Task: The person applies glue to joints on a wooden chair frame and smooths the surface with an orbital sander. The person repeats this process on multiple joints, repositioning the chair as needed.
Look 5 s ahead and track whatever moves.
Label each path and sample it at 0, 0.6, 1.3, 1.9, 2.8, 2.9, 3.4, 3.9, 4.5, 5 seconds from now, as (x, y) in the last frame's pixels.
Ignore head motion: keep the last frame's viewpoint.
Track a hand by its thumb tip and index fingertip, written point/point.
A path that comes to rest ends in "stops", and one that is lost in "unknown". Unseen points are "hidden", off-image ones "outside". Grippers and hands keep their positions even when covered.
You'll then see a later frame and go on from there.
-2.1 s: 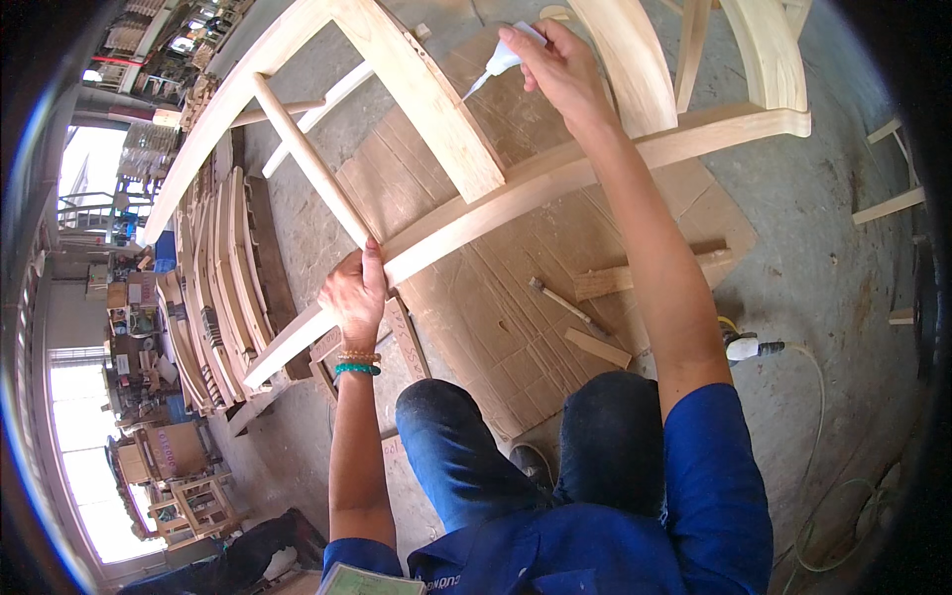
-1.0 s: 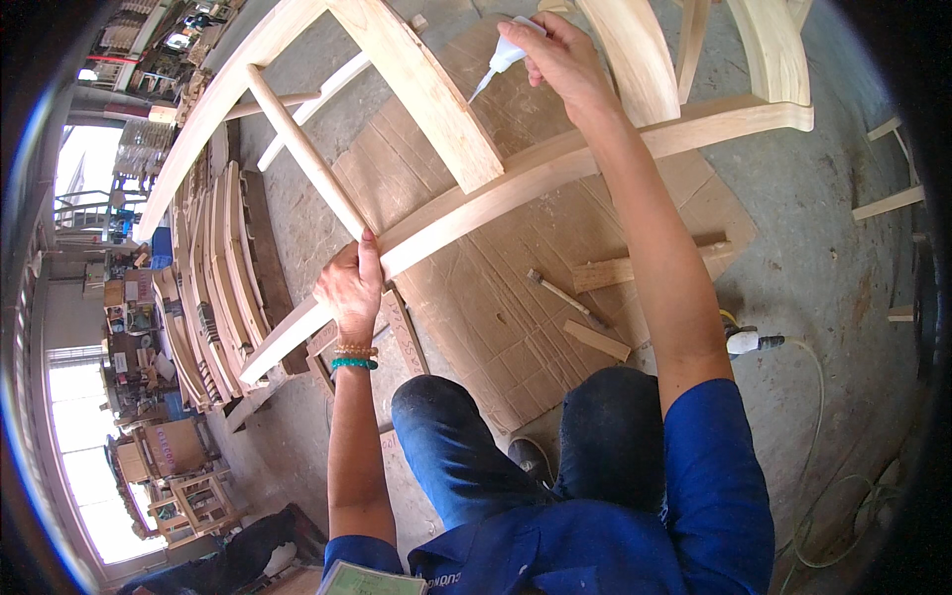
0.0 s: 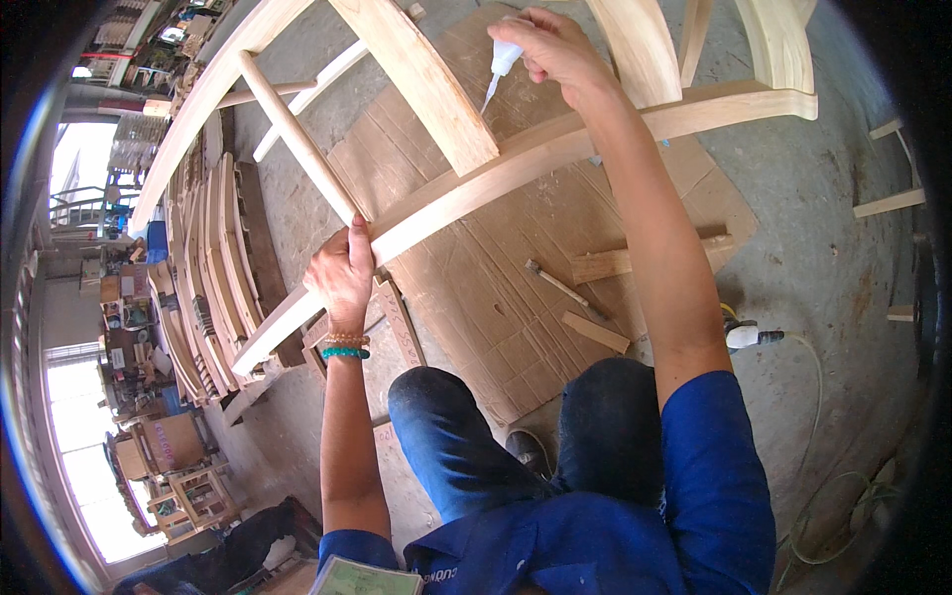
light wooden chair frame: (416, 74) (416, 78) (421, 72) (420, 27) (401, 64) (404, 53) (392, 41) (384, 34) (386, 33) (381, 40)
small white glue bottle: (504, 55) (495, 75) (497, 66) (681, 333) (640, 359) stops
orbital sander with yellow pad: (738, 335) (738, 335) (738, 335) (738, 335) (692, 287) (689, 224) (435, 118) (415, 100) (424, 89) (407, 77)
left hand: (358, 216)/(363, 246) (357, 217)/(362, 248) (364, 217)/(368, 247) (375, 189)/(379, 215) (359, 216)/(364, 237) (364, 208)/(368, 231) (361, 212)/(369, 239) (352, 198)/(360, 227) (352, 198)/(358, 225) (346, 205)/(355, 230)
right hand: (491, 31)/(499, 35) (472, 51)/(486, 57) (481, 37)/(493, 46) (667, 333)/(668, 323) (699, 312)/(718, 249) (697, 262)/(734, 166) (478, 136)/(394, 101) (448, 113)/(374, 79) (452, 104)/(381, 66) (431, 88)/(362, 54)

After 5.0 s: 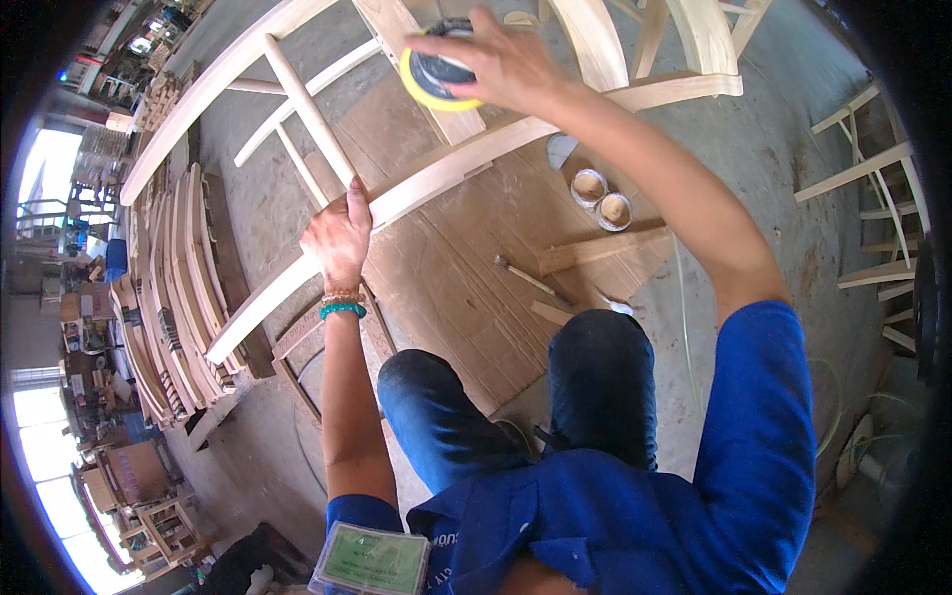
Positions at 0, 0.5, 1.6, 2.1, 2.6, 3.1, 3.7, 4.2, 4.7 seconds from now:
light wooden chair frame: (405, 39) (417, 41) (445, 71) (439, 76) (437, 80) (426, 47) (416, 47) (425, 51) (460, 81)
orbital sander with yellow pad: (445, 65) (455, 89) (440, 40) (433, 46) (416, 36) (471, 90) (464, 77) (463, 97) (426, 11)
left hand: (357, 180)/(356, 210) (370, 185)/(370, 215) (384, 196)/(382, 226) (381, 199)/(378, 228) (375, 201)/(374, 231) (370, 186)/(368, 214) (367, 185)/(368, 214) (375, 185)/(372, 216) (395, 208)/(392, 234)
right hand: (451, 81)/(404, 43) (458, 104)/(410, 67) (445, 52)/(407, 3) (436, 57)/(401, 8) (420, 50)/(386, 3) (481, 108)/(429, 68) (474, 97)/(432, 49) (476, 117)/(418, 82) (413, 4)/outside

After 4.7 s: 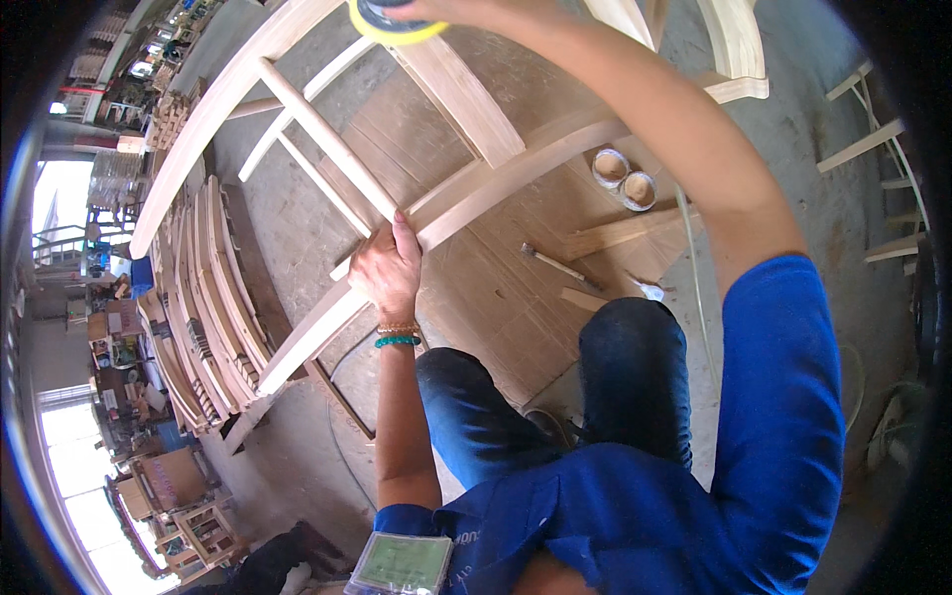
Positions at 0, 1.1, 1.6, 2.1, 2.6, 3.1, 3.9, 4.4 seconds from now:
light wooden chair frame: (446, 77) (427, 59) (430, 67) (443, 75) (404, 78) (403, 78) (414, 75) (413, 73)
orbital sander with yellow pad: (396, 13) (460, 97) (716, 278) (598, 273) (583, 285) stops
left hand: (399, 214)/(400, 240) (351, 156)/(374, 158) (336, 121)/(355, 134) (293, 114)/(316, 123) (276, 103)/(298, 115) (276, 107)/(299, 117) stops
right hand: (382, 9)/outside (476, 114)/(424, 65) (723, 309)/(701, 257) (600, 287)/(574, 277) (621, 187)/(625, 190) (632, 192)/(633, 193) (459, 82)/(459, 79) (454, 74)/(455, 73)

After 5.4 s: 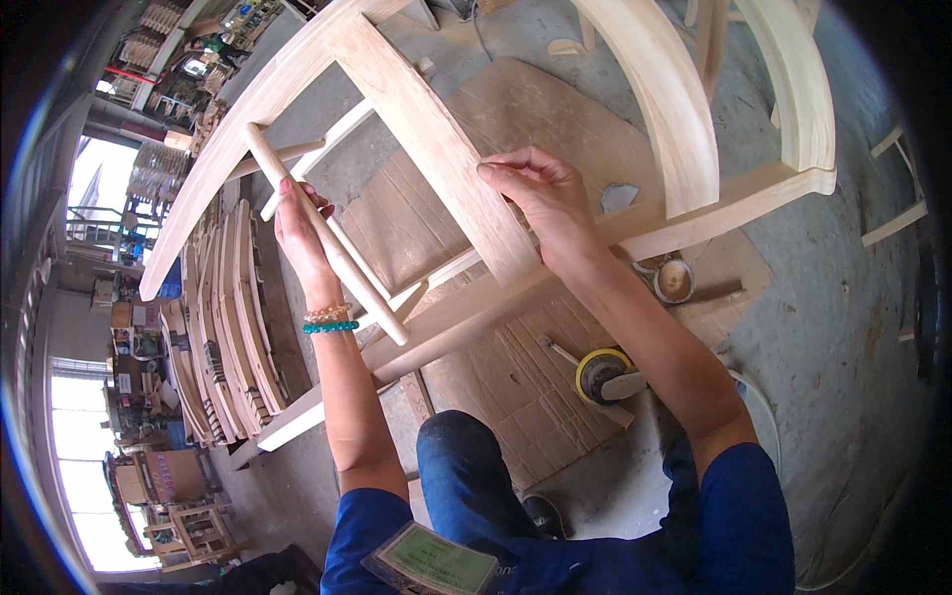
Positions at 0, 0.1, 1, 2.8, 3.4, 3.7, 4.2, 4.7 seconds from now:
right hand: (482, 168)/(486, 163) (478, 167)/(483, 161) (475, 154)/(474, 147) (603, 378)/(604, 367) (464, 134)/(463, 131) (464, 139)/(468, 135) (447, 117)/(453, 116) (459, 136)/(463, 134)

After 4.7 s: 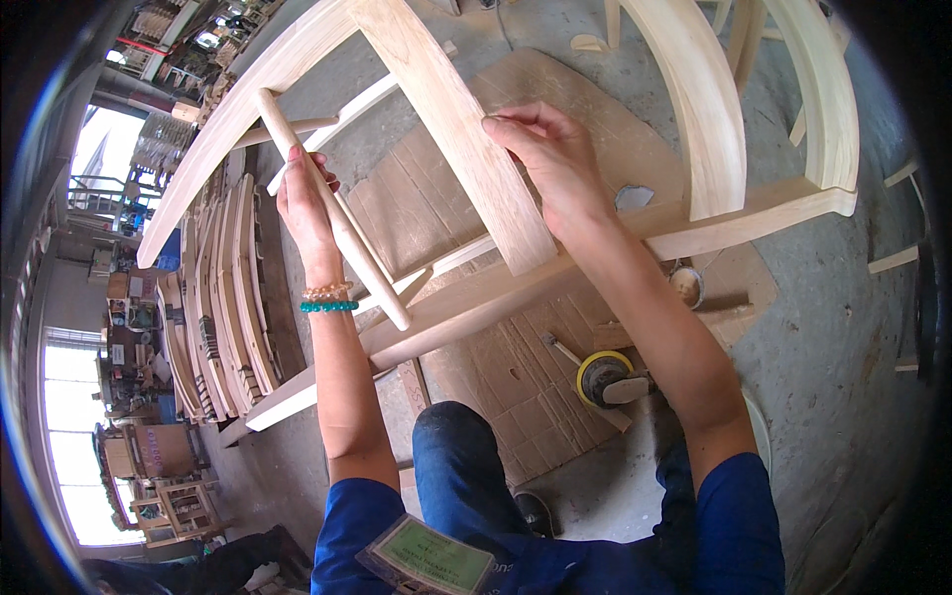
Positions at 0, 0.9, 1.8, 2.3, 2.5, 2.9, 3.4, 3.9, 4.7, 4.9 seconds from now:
light wooden chair frame: (458, 131) (460, 132) (460, 135) (470, 144) (471, 144) (469, 142) (457, 132) (414, 126) (463, 119) (460, 128)
small white glue bottle: hidden hidden hidden hidden hidden hidden hidden (677, 401) (629, 139) (561, 59)
left hand: (292, 152)/(323, 158) (293, 145)/(319, 153) (288, 148)/(322, 155) (290, 150)/(320, 156) (292, 151)/(321, 155) (293, 150)/(320, 157) (291, 133)/(311, 139) (287, 121)/(299, 123) (298, 134)/(325, 151) (293, 139)/(320, 152)
right hand: (487, 122)/(490, 120) (505, 161)/(510, 154) (483, 116)/(482, 114) (492, 110)/(492, 112) (477, 109)/(484, 108) (497, 135)/(499, 137) (528, 181)/(539, 180) (688, 419)/(695, 408) (638, 163)/(637, 137) (570, 57)/(567, 59)

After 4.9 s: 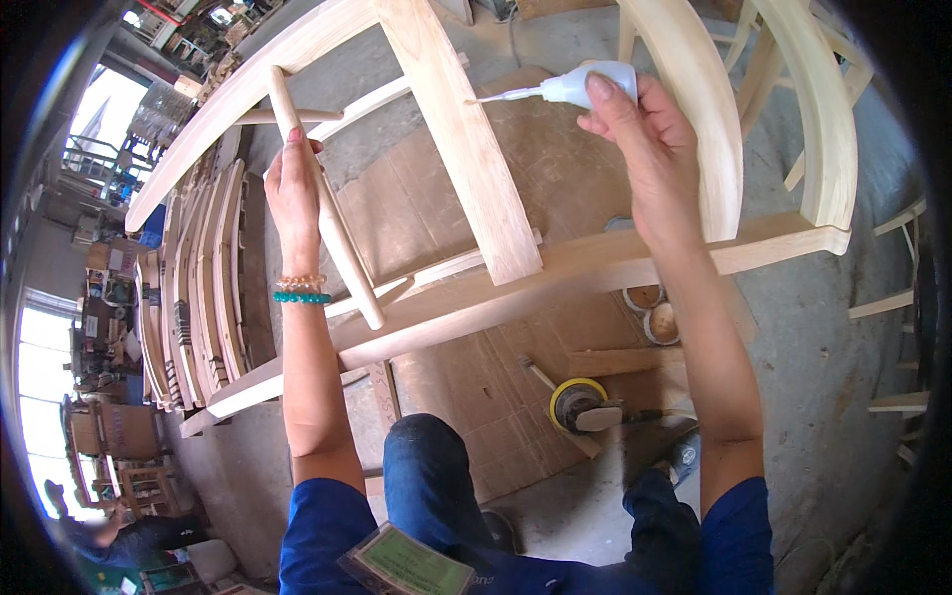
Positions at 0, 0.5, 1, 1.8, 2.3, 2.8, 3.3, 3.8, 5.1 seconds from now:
small white glue bottle: (583, 86) (580, 92) (576, 90) (573, 90) (579, 98) (581, 117) (576, 105) (584, 115) (596, 138)
right hand: (594, 85)/(587, 87) (585, 92)/(581, 94) (578, 88)/(578, 94) (571, 90)/(570, 93) (575, 96)/(580, 106) (580, 111)/(581, 118) (573, 103)/(578, 111) (581, 110)/(587, 121) (599, 128)/(600, 135)

